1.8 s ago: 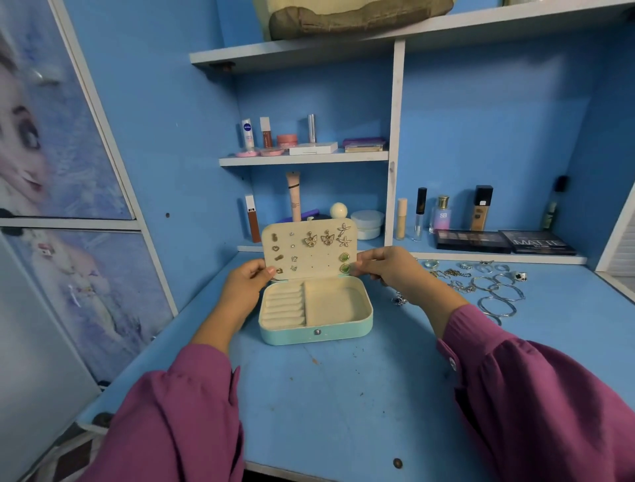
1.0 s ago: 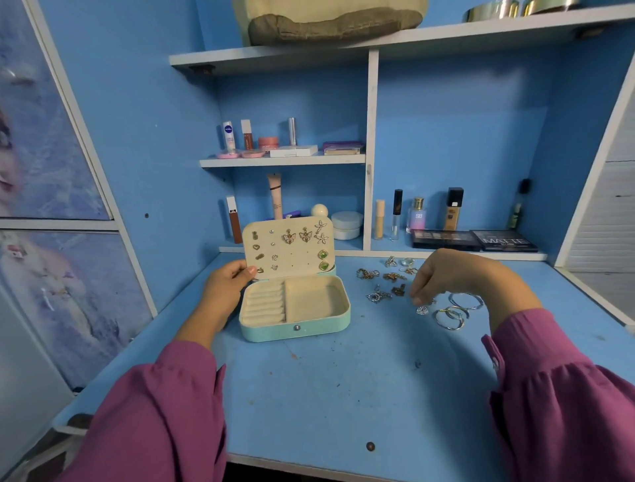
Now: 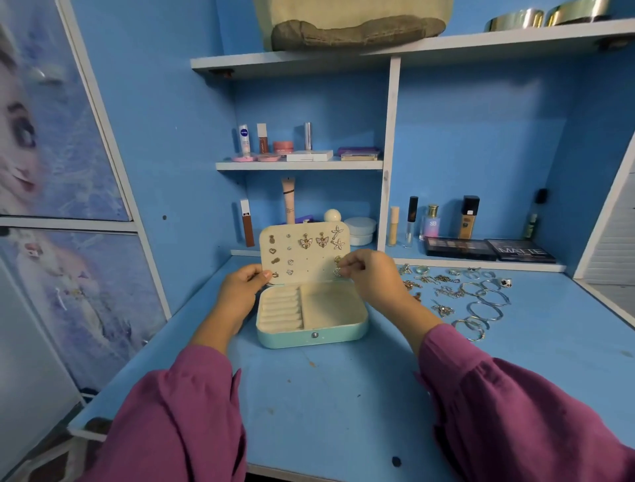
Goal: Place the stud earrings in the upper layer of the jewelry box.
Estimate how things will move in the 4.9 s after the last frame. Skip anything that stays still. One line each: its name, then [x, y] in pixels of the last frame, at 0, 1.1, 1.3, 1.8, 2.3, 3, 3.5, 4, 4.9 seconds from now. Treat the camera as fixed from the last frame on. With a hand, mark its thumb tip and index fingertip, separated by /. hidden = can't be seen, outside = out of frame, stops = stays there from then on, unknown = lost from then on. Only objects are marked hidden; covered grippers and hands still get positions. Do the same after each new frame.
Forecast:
left hand: [267, 273]/[275, 273] [268, 272]/[275, 271] [269, 273]/[276, 273] [269, 273]/[276, 274] [269, 274]/[277, 273] [268, 285]/[274, 273] [366, 287]/[364, 296] [373, 318]/[369, 316] [316, 248]/[312, 253]
right hand: [345, 270]/[340, 268] [331, 257]/[334, 247] [324, 258]/[326, 249] [332, 257]/[331, 258] [348, 247]/[340, 252] [355, 256]/[340, 265] [353, 247]/[345, 262] [351, 242]/[335, 259] [359, 288]/[344, 272]

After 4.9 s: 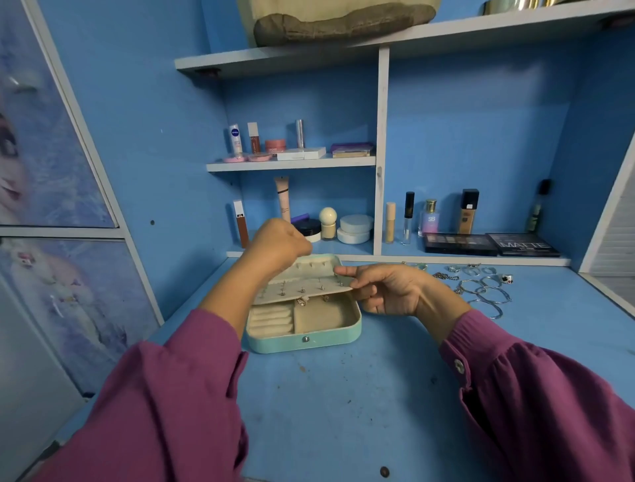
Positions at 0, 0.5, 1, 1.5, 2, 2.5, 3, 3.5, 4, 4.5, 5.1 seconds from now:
left hand: [306, 249]/[302, 254] [316, 279]/[311, 273] [314, 279]/[312, 277] [316, 281]/[315, 275] [316, 279]/[316, 277] [304, 270]/[311, 272] [243, 300]/[263, 278] [260, 279]/[265, 274] [264, 275]/[269, 269] [266, 275]/[271, 276] [268, 279]/[272, 280]
right hand: [351, 289]/[336, 272] [352, 295]/[334, 276] [351, 295]/[334, 275] [352, 297]/[334, 276] [353, 298]/[333, 277] [350, 287]/[333, 271] [356, 283]/[334, 261] [339, 261]/[337, 264] [334, 257]/[332, 258] [333, 260]/[336, 260] [329, 277]/[335, 266]

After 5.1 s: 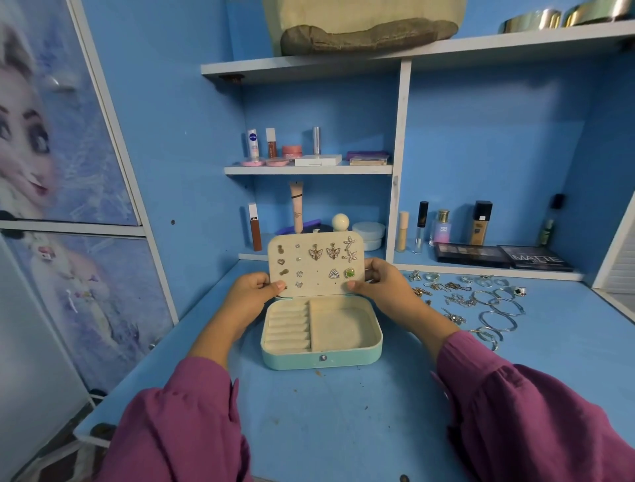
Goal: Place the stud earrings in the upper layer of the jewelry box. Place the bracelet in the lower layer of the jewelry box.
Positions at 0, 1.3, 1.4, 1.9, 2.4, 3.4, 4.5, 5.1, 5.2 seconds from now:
mint green jewelry box: [320, 309] [321, 316] [322, 316] [331, 321] stops
large thin silver hoop bracelet: [498, 322] [498, 322] [498, 322] [498, 322] [498, 322] [502, 317] [397, 274] [329, 319] [328, 318]
large thin silver hoop bracelet: [507, 308] [507, 308] [507, 308] [507, 308] [508, 305] [510, 300] [458, 279] [357, 308] [357, 309]
left hand: [282, 282]/[287, 283] [282, 288]/[282, 280] [281, 289]/[283, 281] [273, 279]/[273, 269] [420, 266]/[427, 259] [477, 295]/[475, 304] [379, 259]/[374, 270] [317, 300]/[319, 308] [313, 300]/[317, 309]
right hand: [344, 283]/[350, 271] [358, 281]/[354, 291] [359, 281]/[348, 286] [376, 273]/[370, 286] [478, 272]/[475, 279] [522, 297]/[539, 299] [471, 274]/[476, 287] [372, 295]/[368, 302] [372, 294]/[364, 299]

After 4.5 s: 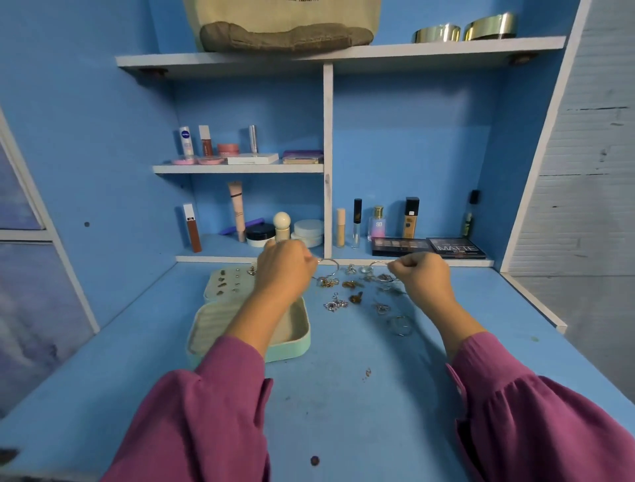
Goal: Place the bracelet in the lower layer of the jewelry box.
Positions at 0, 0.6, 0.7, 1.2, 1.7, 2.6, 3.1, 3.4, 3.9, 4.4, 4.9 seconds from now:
large thin silver hoop bracelet: [325, 268] [260, 316] stops
large thin silver hoop bracelet: [382, 270] [288, 304] [288, 305] [287, 309] [287, 312] stops
silver hoop bracelet: [399, 326] [399, 326] [399, 326] [399, 326] [399, 326] [399, 326] [399, 326] [401, 326] [400, 322] [261, 317] [257, 330]
silver hoop bracelet: [401, 288] [401, 288] [401, 288] [401, 288] [401, 288] [401, 288] [401, 288] [403, 289] [406, 281] [349, 277] [285, 313]
left hand: [309, 254]/[305, 266] [249, 299]/[250, 306] [246, 299]/[248, 307] [251, 290]/[251, 297] [249, 293]/[250, 299] [265, 285]/[267, 292] [378, 301]/[384, 314] [379, 309]/[377, 315] [376, 307]/[373, 311] [263, 291]/[260, 300] [241, 313]/[246, 322]
right hand: [395, 265]/[400, 277] [304, 290]/[301, 297] [304, 289]/[296, 294] [299, 290]/[294, 294] [301, 289]/[298, 291] [330, 269]/[331, 275] [412, 279]/[418, 291] [404, 286]/[412, 294] [418, 277]/[430, 285] [352, 273]/[357, 288] [297, 296]/[300, 305]

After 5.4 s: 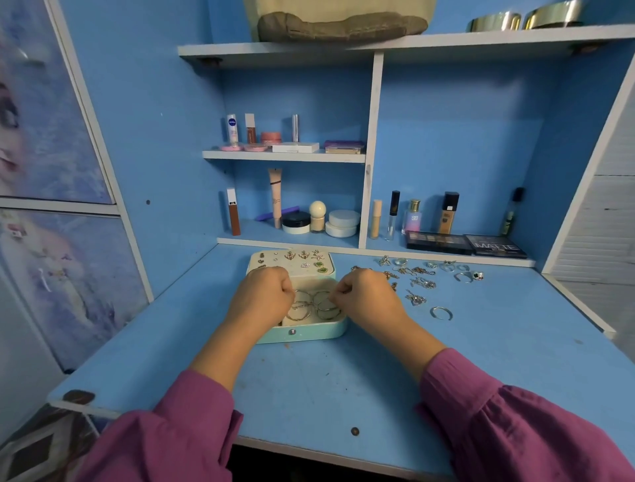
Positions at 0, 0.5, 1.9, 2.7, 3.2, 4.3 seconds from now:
small silver hoop bracelet: [442, 314] hidden [433, 310] [302, 312] stops
small silver hoop bracelet: [464, 277] [464, 277] [458, 288] [324, 307] stops
left hand: [287, 289]/[287, 298] [350, 272]/[348, 279] [411, 295]/[413, 306] [299, 303]/[303, 306] [303, 307]/[301, 310] [246, 248]/[254, 245]
right hand: [337, 292]/[337, 298] [389, 263]/[394, 275] [456, 286]/[466, 290] [326, 303]/[334, 311] [329, 303]/[331, 308] [330, 258]/[327, 264]

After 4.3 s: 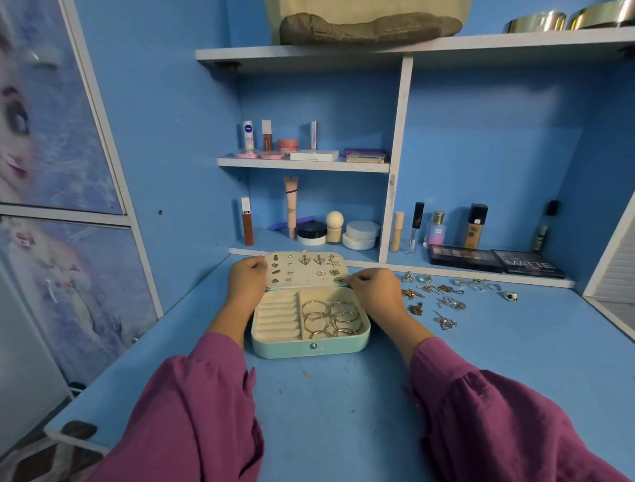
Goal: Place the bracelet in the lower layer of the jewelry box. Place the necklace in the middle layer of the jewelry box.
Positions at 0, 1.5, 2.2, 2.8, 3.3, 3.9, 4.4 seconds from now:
mint green jewelry box: [310, 308] [310, 312] [312, 318] [314, 318] [317, 322] [329, 333] [336, 340]
thin silver pendant necklace: [395, 316] [395, 316] [395, 316] [393, 315] [395, 310] [380, 277] [362, 278]
left hand: [261, 261]/[269, 258] [267, 293]/[268, 284] [271, 280]/[268, 286] [282, 287]/[268, 283] [284, 291]/[268, 287] [295, 300]/[277, 299] [354, 276]/[354, 262]
right hand: [350, 274]/[347, 280] [353, 295]/[353, 294] [383, 286]/[383, 288] [387, 318]/[386, 312] [399, 300]/[394, 305] [382, 269]/[382, 266] [364, 274]/[375, 261]

